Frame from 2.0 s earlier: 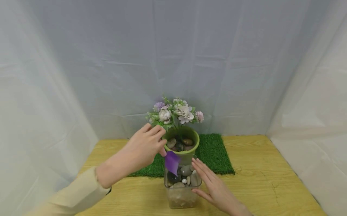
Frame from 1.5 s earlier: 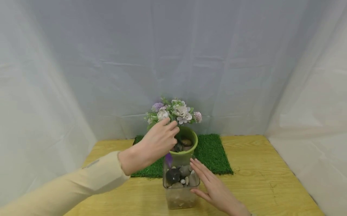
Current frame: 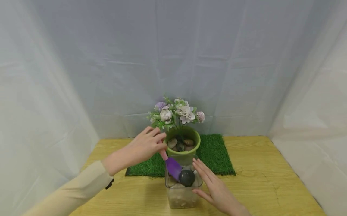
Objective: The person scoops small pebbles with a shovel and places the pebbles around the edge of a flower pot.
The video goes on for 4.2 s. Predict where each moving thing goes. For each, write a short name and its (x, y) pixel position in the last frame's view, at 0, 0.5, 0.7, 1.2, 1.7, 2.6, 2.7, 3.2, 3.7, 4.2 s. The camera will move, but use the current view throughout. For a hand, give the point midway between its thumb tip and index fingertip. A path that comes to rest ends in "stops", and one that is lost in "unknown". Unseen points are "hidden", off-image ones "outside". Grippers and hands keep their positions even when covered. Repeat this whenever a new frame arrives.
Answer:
purple shovel with pink handle: (173, 167) (177, 169) (178, 169) (177, 170) (180, 175) (180, 175) (180, 175) (179, 175) (177, 173) (170, 169)
large black pebble: (187, 177) (190, 180) (191, 180) (191, 180) (193, 181) (193, 181) (193, 181) (193, 179) (192, 176) (186, 169)
left hand: (157, 147) (160, 151) (162, 152) (162, 155) (161, 161) (160, 163) (160, 163) (159, 161) (154, 161) (147, 161)

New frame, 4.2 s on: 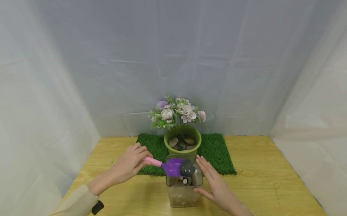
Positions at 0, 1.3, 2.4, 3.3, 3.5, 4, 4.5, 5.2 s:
purple shovel with pink handle: (171, 167) (171, 143) (174, 135) (176, 161) (176, 163) (174, 169) (174, 170) (179, 167)
large black pebble: (187, 168) (183, 143) (188, 146) stops
left hand: (149, 159) (151, 138) (154, 129) (151, 153) (152, 155) (154, 160) (158, 159) (159, 154)

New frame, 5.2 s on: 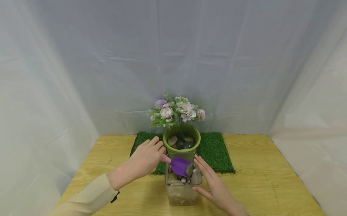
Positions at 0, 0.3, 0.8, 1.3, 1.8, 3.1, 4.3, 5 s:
purple shovel with pink handle: (178, 166) (179, 166) (180, 169) (180, 171) (179, 171) (164, 146) (163, 135) (169, 133)
gray oval pebble: (190, 170) (189, 169) (191, 175) (191, 176) (192, 175) (177, 144) (175, 137) (177, 146)
left hand: (158, 153) (160, 154) (161, 157) (161, 161) (159, 163) (144, 145) (146, 130) (151, 124)

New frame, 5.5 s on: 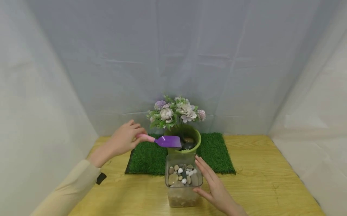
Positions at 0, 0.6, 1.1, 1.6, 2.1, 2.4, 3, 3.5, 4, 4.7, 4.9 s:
purple shovel with pink handle: (166, 142) (169, 155) (173, 161) (175, 165) (175, 165) (173, 165) (170, 172) (170, 177) (173, 172) (177, 170) (177, 169)
flat tan pebble: (173, 179) (173, 179) (173, 179) (173, 179) (173, 179) (173, 179) (173, 179) (176, 177) (186, 177) stops
left hand: (144, 136) (145, 148) (149, 153) (152, 156) (156, 153) (160, 151) (169, 149) (173, 157) (163, 154) (163, 154) (165, 152)

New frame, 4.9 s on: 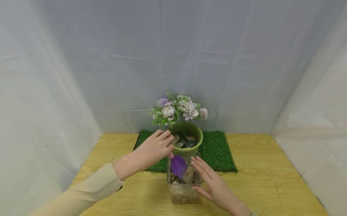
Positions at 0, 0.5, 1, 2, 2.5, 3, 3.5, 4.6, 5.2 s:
purple shovel with pink handle: (178, 166) (184, 167) (177, 164) (182, 168) (184, 165) (184, 168) (182, 167) (175, 145) (183, 133)
flat tan pebble: (189, 175) (188, 176) (188, 177) hidden hidden (196, 169) (193, 167) (186, 142) (190, 132)
small white pebble: hidden hidden hidden (190, 179) (196, 174) (197, 177) (197, 172) (190, 146) (194, 135)
left hand: (167, 149) (169, 148) (165, 149) (165, 154) (165, 153) (162, 157) (158, 158) (152, 142) (165, 129)

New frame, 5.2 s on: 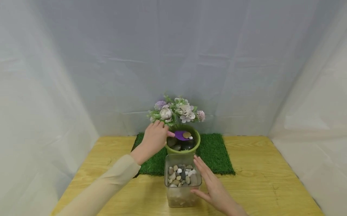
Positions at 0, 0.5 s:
purple shovel with pink handle: (180, 135) (186, 131)
left hand: (162, 131) (175, 125)

